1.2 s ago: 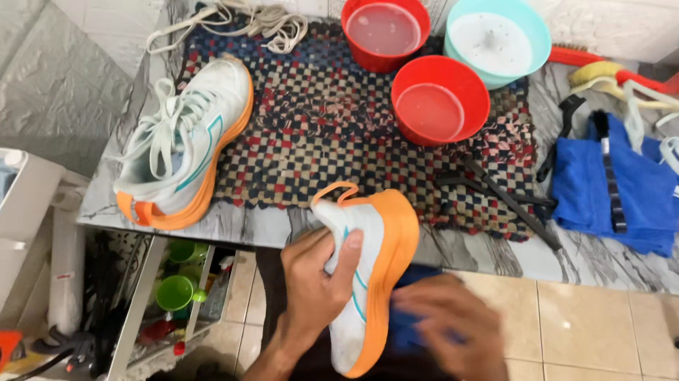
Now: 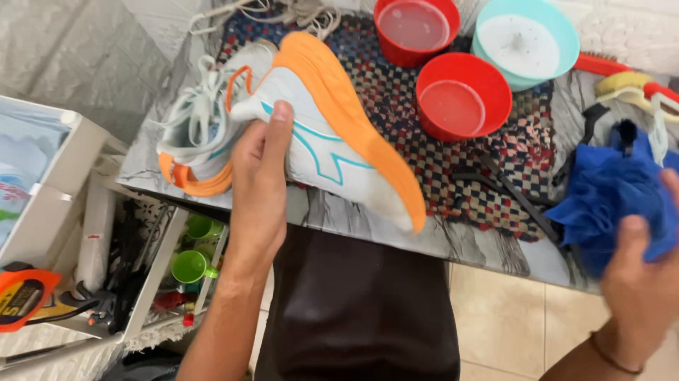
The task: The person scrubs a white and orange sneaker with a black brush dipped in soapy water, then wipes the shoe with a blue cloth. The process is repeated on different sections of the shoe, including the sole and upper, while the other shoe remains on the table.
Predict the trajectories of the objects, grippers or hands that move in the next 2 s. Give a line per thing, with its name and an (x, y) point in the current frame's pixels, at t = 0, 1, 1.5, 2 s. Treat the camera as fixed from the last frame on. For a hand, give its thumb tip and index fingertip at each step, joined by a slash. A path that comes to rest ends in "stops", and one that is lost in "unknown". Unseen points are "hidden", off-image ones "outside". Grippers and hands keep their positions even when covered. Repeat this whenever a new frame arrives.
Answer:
white and orange sneaker without laces: (331, 138) (352, 135) (353, 140) (353, 148)
black brush: (520, 197) (530, 196) (627, 102) (573, 29)
left hand: (282, 115)/(264, 163) (355, 221)/(347, 216) (369, 222)/(350, 208) (371, 224)/(353, 201)

